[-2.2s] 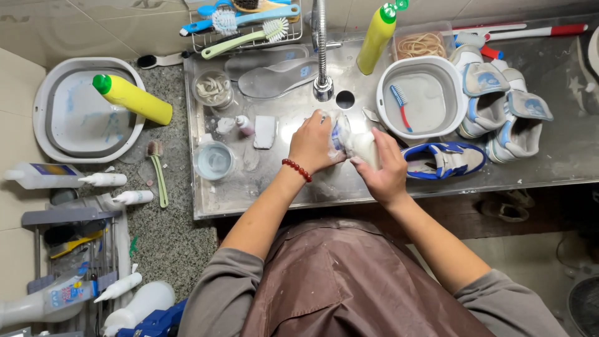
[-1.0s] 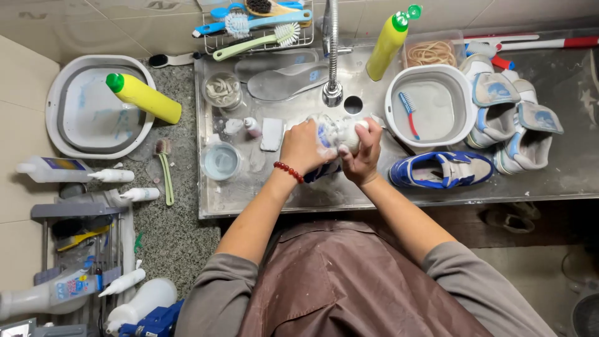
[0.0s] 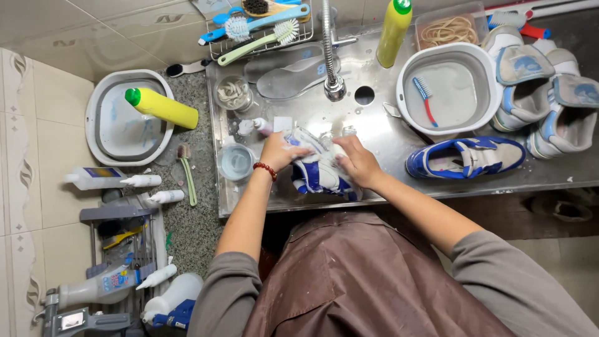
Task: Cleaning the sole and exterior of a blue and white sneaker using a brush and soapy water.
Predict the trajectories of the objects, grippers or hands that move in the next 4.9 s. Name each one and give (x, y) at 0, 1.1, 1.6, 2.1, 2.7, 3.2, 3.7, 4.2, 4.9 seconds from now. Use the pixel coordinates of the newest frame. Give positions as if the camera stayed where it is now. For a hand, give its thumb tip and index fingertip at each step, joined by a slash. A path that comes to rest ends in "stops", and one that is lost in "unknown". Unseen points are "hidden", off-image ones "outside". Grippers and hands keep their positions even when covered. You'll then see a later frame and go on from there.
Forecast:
blue and white sneaker: (318, 170) (311, 176) (311, 174) (306, 173) (306, 180) (309, 181) (313, 181) (312, 178) (304, 156)
white handheld scrub brush: (338, 154) (334, 154) (327, 147) (349, 173) (329, 158) (345, 167) (351, 166) (347, 161) (327, 168)
left hand: (311, 153)/(305, 144) (301, 160)/(294, 151) (301, 159)/(290, 149) (289, 156)/(283, 153) (288, 165)/(281, 165) (286, 168)/(281, 169) (288, 165)/(280, 170) (287, 162)/(281, 165) (308, 176)/(297, 141)
right hand: (337, 155)/(334, 138) (333, 155)/(333, 142) (327, 160)/(326, 138) (343, 183)/(340, 159) (328, 170)/(327, 147) (341, 176)/(336, 155) (346, 173)/(346, 153) (346, 170)/(345, 148) (326, 176)/(325, 140)

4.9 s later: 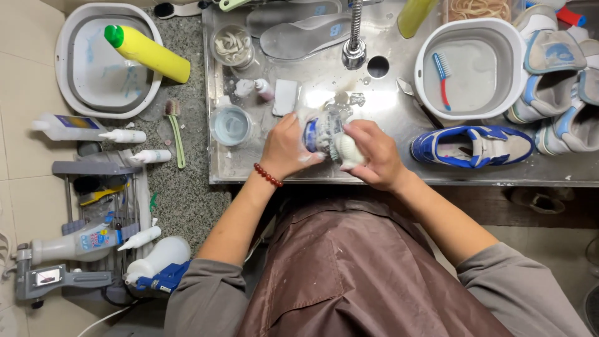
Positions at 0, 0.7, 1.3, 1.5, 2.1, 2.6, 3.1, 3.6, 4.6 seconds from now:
blue and white sneaker: (320, 134) (350, 114) (342, 108) (341, 110) (340, 107) (331, 129) (332, 120) (306, 154) (314, 138)
white handheld scrub brush: (347, 150) (369, 132) (374, 92) (366, 126) (369, 103) (373, 129) (343, 155) (343, 145) (325, 161)
left hand: (322, 155)/(315, 116) (355, 131)/(341, 106) (349, 130)/(337, 95) (346, 129)/(327, 96) (348, 122)/(335, 87) (342, 171)/(336, 114) (354, 146)/(351, 119) (315, 182)/(301, 145) (306, 176)/(293, 147)
right hand: (344, 158)/(349, 119) (353, 141)/(381, 110) (356, 121)/(392, 84) (353, 136)/(383, 107) (345, 119)/(379, 89) (367, 143)/(382, 105) (344, 174)/(338, 135) (337, 158)/(340, 127) (322, 177)/(322, 147)

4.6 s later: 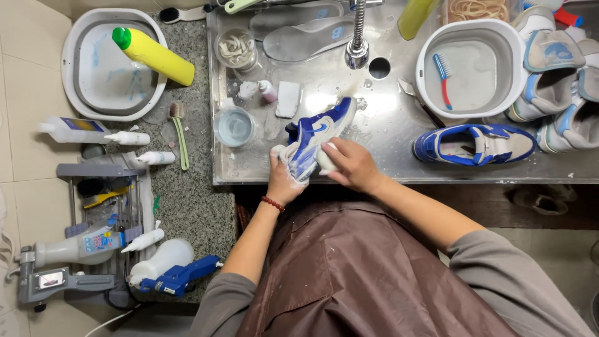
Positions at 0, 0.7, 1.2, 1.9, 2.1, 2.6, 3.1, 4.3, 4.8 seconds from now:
blue and white sneaker: (316, 136) (334, 126) (339, 117) (333, 112) (333, 116) (334, 127) (340, 134) (348, 124) (348, 127)
white handheld scrub brush: (327, 158) (365, 131) (364, 126) (357, 99) (348, 71) (366, 120) (376, 126) (381, 102) (372, 99)
left hand: (308, 174)/(296, 145) (329, 178)/(314, 140) (351, 150)/(335, 115) (351, 152)/(334, 116) (354, 156)/(337, 120) (340, 89)/(319, 69) (355, 134)/(339, 90) (357, 120)/(350, 97) (354, 126)/(349, 99)
right hand: (324, 174)/(325, 144) (378, 113)/(374, 113) (364, 112)/(376, 109) (351, 98)/(364, 83) (342, 66)/(354, 64) (381, 101)/(364, 103) (389, 120)/(381, 105) (371, 125)/(380, 95) (373, 107)/(378, 79)

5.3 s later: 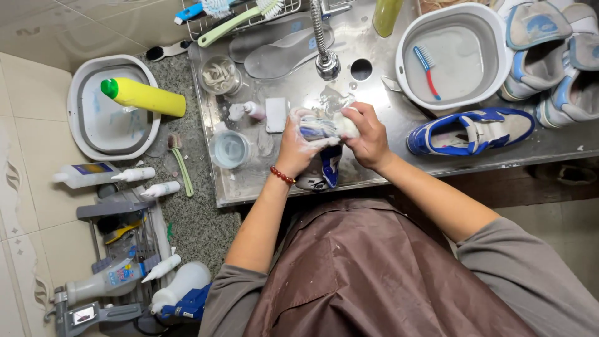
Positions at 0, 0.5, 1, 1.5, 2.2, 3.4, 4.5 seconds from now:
blue and white sneaker: (322, 145) (330, 168) (327, 174) (323, 154) (315, 153) (323, 149) (321, 142)
white handheld scrub brush: (345, 125) (322, 117) (327, 121) (342, 140) (319, 131) (322, 112) (341, 142)
left hand: (334, 141)/(312, 117) (344, 146)/(332, 116) (345, 148)/(333, 119) (343, 160)/(319, 122) (302, 134)/(307, 117) (299, 120)/(304, 109) (297, 117)/(304, 107)
right hand: (339, 135)/(342, 109) (327, 140)/(318, 111) (327, 137)/(321, 107) (344, 150)/(342, 122) (316, 149)/(323, 117) (313, 143)/(311, 117) (333, 161)/(336, 130)

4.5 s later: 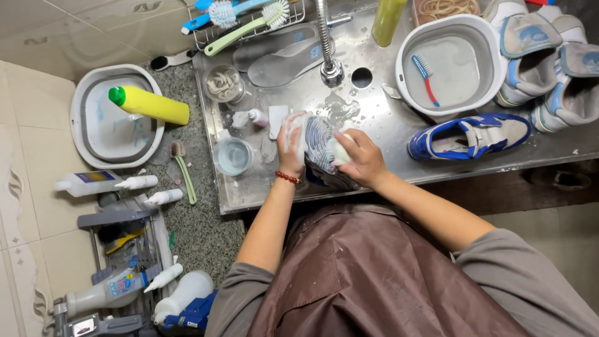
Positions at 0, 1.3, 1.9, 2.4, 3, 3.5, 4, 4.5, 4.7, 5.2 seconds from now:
blue and white sneaker: (321, 150) (313, 146) (341, 141) (331, 147) (312, 157) (310, 154) (307, 152) (323, 137) (323, 135) (315, 135)
white handheld scrub brush: (341, 150) (340, 137) (375, 157) (382, 154) (355, 157) (342, 161) (332, 171) (335, 179) (351, 162) (326, 173)
left hand: (298, 126)/(304, 115) (297, 144)/(291, 127) (384, 174)/(373, 138) (365, 169)/(356, 146) (325, 190)/(314, 178) (323, 183)/(305, 175) (322, 185)/(303, 175) (344, 176)/(329, 153) (344, 170)/(330, 144) (326, 170)/(308, 153)
right hand: (333, 168)/(336, 138) (336, 146)/(336, 121) (372, 177)/(368, 133) (379, 170)/(372, 137) (360, 159)/(355, 135) (338, 169)/(341, 142) (328, 183)/(329, 150) (339, 197)/(331, 161) (341, 171)/(345, 143) (327, 187)/(319, 157)

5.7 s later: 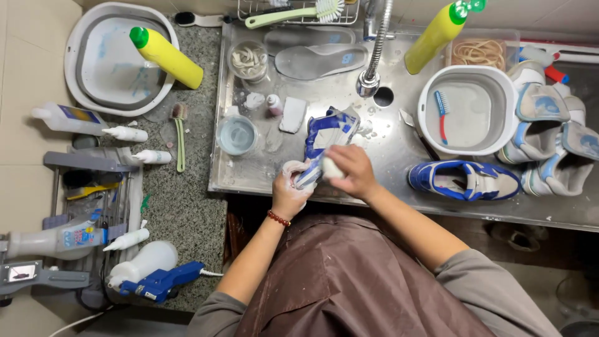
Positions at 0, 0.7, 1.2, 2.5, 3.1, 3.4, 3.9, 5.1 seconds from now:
blue and white sneaker: (325, 142) (314, 138) (317, 143) (338, 151) (334, 137) (336, 141) (332, 139) (338, 156)
white handheld scrub brush: (331, 168) (338, 127) (336, 152) (349, 120) (357, 150) (362, 167) (355, 153) (351, 124)
left hand: (315, 182)/(305, 168) (305, 182)/(308, 163) (302, 181)/(302, 160) (321, 123)/(331, 112) (312, 114)/(327, 104) (309, 109)/(323, 101) (308, 114)/(323, 105) (334, 112)/(348, 106)
right hand: (330, 178)/(327, 152) (333, 140)/(343, 109) (333, 165)/(335, 138) (335, 133)/(357, 103) (344, 159)/(363, 137) (348, 168)/(366, 144) (345, 161)/(365, 137) (340, 136)/(367, 104)

